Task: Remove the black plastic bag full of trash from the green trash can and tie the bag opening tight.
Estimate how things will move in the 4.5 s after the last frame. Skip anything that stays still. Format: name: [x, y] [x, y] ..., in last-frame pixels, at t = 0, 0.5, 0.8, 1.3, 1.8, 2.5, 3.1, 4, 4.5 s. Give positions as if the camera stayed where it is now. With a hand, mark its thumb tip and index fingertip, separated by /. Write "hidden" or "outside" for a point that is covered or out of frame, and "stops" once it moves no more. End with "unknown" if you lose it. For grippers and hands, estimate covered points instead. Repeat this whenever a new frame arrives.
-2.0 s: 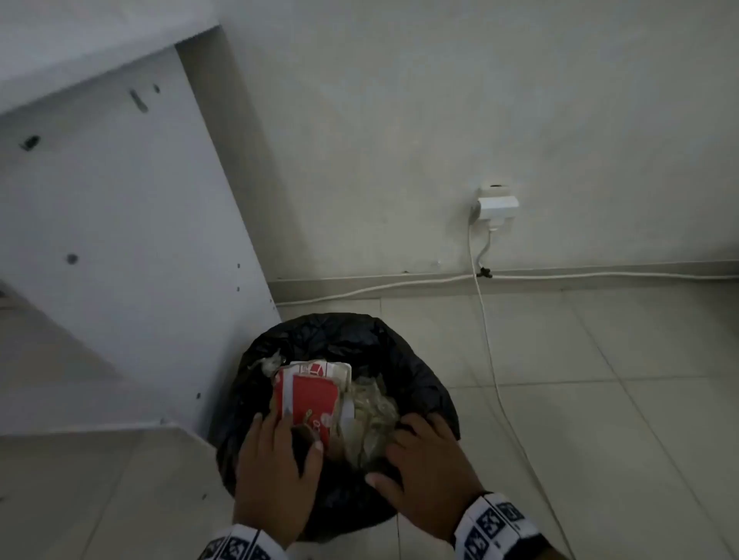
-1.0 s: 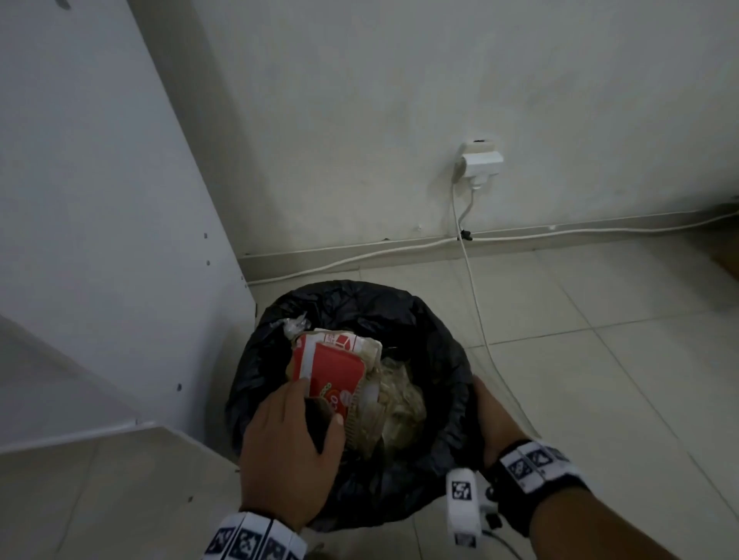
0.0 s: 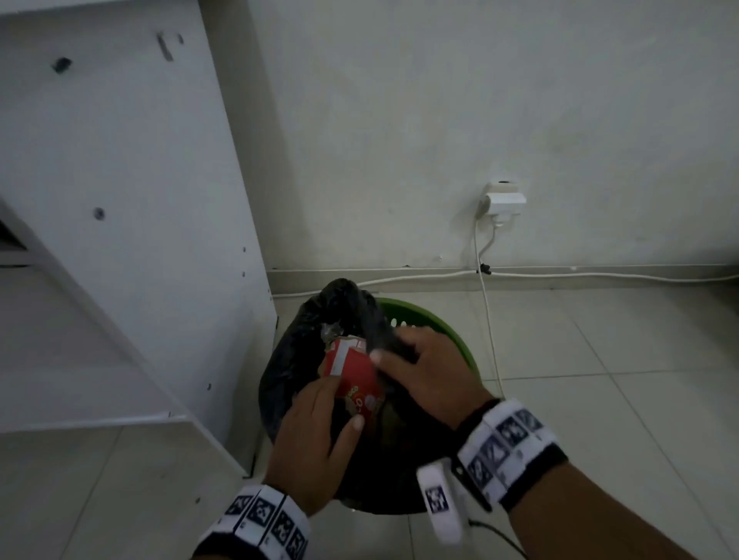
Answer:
black plastic trash bag: [358, 404] [381, 417] [397, 422] [424, 415] [403, 418] [400, 400] [416, 363] [392, 348] [388, 341]
left hand: [359, 415]/[350, 380] [352, 367]/[340, 387] [381, 355]/[376, 360] [366, 371]/[355, 389] [371, 334]/[377, 331] [323, 287]/[333, 304] [383, 363]/[364, 379] [375, 294]/[372, 250] [304, 256]/[300, 270]
right hand: [377, 353]/[379, 357] [461, 414]/[464, 415] [482, 362]/[484, 329] [493, 345]/[505, 349] [417, 329]/[416, 319] [388, 276]/[386, 273] [389, 143]/[379, 152] [427, 312]/[416, 310] [485, 308]/[474, 313]

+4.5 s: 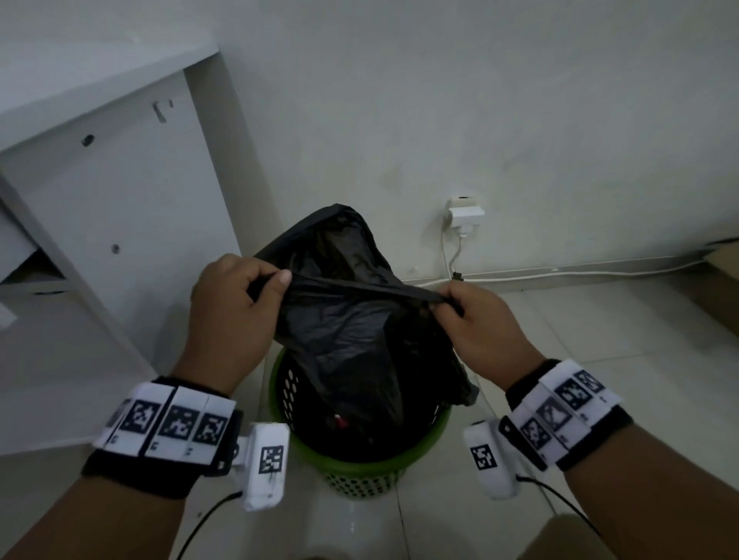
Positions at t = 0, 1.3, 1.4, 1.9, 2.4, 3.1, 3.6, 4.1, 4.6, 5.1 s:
black plastic trash bag: [360, 341] [383, 355] [389, 360] [390, 360] [395, 364] [398, 373] [400, 371] [400, 364] [408, 356] [411, 351]
left hand: [282, 273]/[280, 284] [378, 272]/[382, 274] [390, 284]/[388, 296] [382, 279]/[391, 290] [395, 284]/[396, 290] [400, 305]/[405, 307] [431, 303]/[427, 284] [405, 285]/[419, 275] [426, 281]/[432, 272] [431, 282]/[419, 297]
right hand: [436, 305]/[428, 309] [421, 225]/[419, 252] [432, 228]/[431, 251] [449, 253]/[425, 247] [428, 279]/[427, 272] [425, 274]/[427, 285] [429, 269]/[421, 267] [422, 284]/[421, 273] [429, 279]/[429, 277] [444, 248]/[452, 249]

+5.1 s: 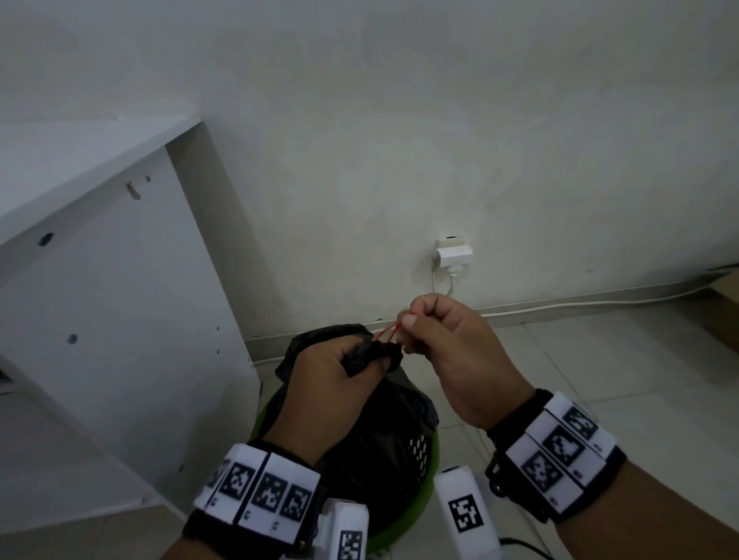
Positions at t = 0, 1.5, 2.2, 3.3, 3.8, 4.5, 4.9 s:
black plastic trash bag: [369, 433] [347, 426] [336, 438] [327, 440] [327, 444] [328, 469] [309, 497]
left hand: [391, 354]/[381, 370] [356, 453]/[347, 466] [358, 469]/[362, 474] [340, 478]/[341, 484] [317, 487]/[311, 489] [324, 497]/[330, 502] [306, 392]/[304, 380]
right hand: [403, 320]/[408, 323] [401, 405]/[412, 423] [379, 467]/[381, 466] [341, 486]/[355, 445] [361, 488]/[381, 502] [368, 393]/[363, 394] [312, 400]/[306, 394]

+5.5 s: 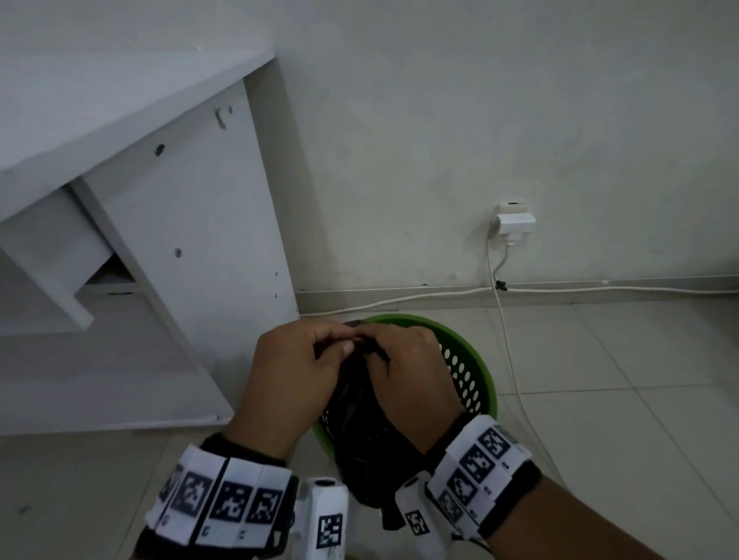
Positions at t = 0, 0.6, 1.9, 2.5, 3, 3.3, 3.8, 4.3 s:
black plastic trash bag: [367, 425] [372, 420] [390, 416] [393, 416] [393, 404] [402, 402] [395, 393] [412, 401]
left hand: [351, 343]/[367, 334] [295, 303]/[293, 287] [366, 361]/[361, 358] [357, 373]/[350, 390] [356, 346]/[355, 379] [360, 345]/[354, 381] [416, 340]/[437, 364] [437, 348]/[427, 379]
right hand: [368, 349]/[347, 331] [359, 345]/[351, 360] [375, 366]/[386, 364] [385, 381]/[390, 374] [398, 375]/[412, 328] [435, 376]/[464, 412] [404, 410]/[411, 423] [430, 353]/[435, 360]

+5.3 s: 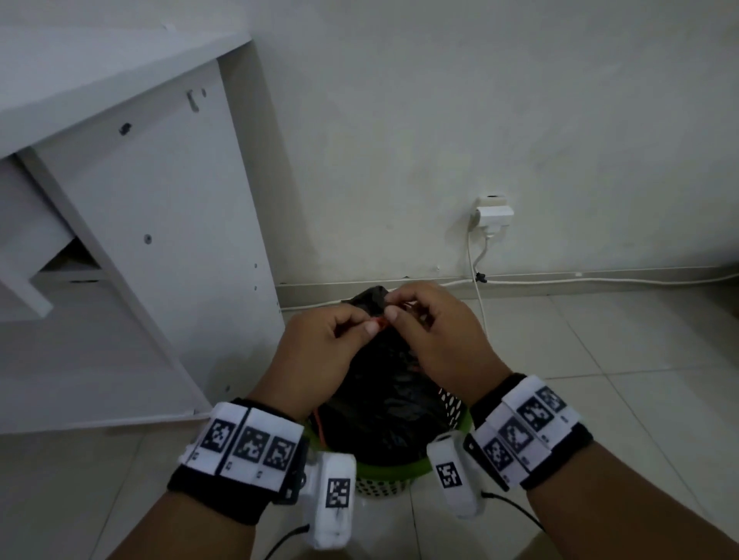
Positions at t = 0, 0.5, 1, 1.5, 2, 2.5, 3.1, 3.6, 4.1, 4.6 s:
black plastic trash bag: [379, 387] [379, 385] [380, 379] [378, 383] [378, 382] [360, 396] [363, 408] [365, 403] [372, 397] [381, 395]
left hand: [376, 322]/[382, 333] [377, 309]/[379, 329] [379, 306]/[375, 317] [346, 374]/[334, 385] [330, 374]/[321, 384] [330, 340]/[333, 335] [357, 361]/[364, 373] [344, 356]/[332, 339] [356, 368]/[364, 367] [375, 399]/[367, 364]
right hand: [389, 308]/[389, 304] [384, 324]/[385, 319] [443, 297]/[428, 321] [429, 321]/[438, 342] [423, 304]/[428, 331] [336, 360]/[331, 347] [364, 348]/[364, 342] [370, 351]/[357, 363] [364, 347]/[356, 359] [382, 362]/[377, 366]

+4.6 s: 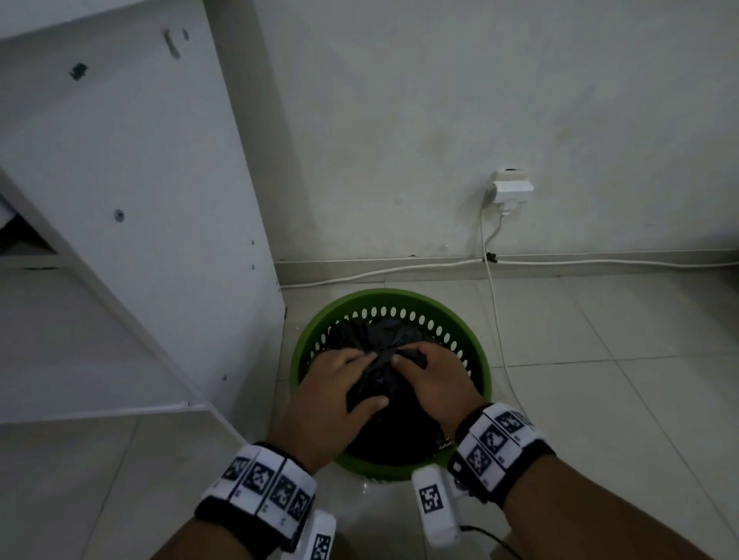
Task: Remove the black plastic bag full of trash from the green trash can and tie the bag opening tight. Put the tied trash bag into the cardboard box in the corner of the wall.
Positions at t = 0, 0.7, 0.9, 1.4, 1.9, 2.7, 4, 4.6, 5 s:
black plastic trash bag: [390, 390] [383, 393] [375, 392] [370, 393] [361, 395] [376, 398] hidden hidden hidden
left hand: [386, 396]/[376, 355] [360, 380]/[352, 369] [351, 371]/[358, 388] [359, 351]/[362, 397] [371, 482]/[316, 388] [370, 483]/[316, 381] unknown
right hand: [392, 353]/[386, 357] [402, 373]/[390, 364] [401, 367]/[393, 377] [344, 386]/[358, 338] [365, 363]/[379, 348] [371, 332]/[378, 325] unknown

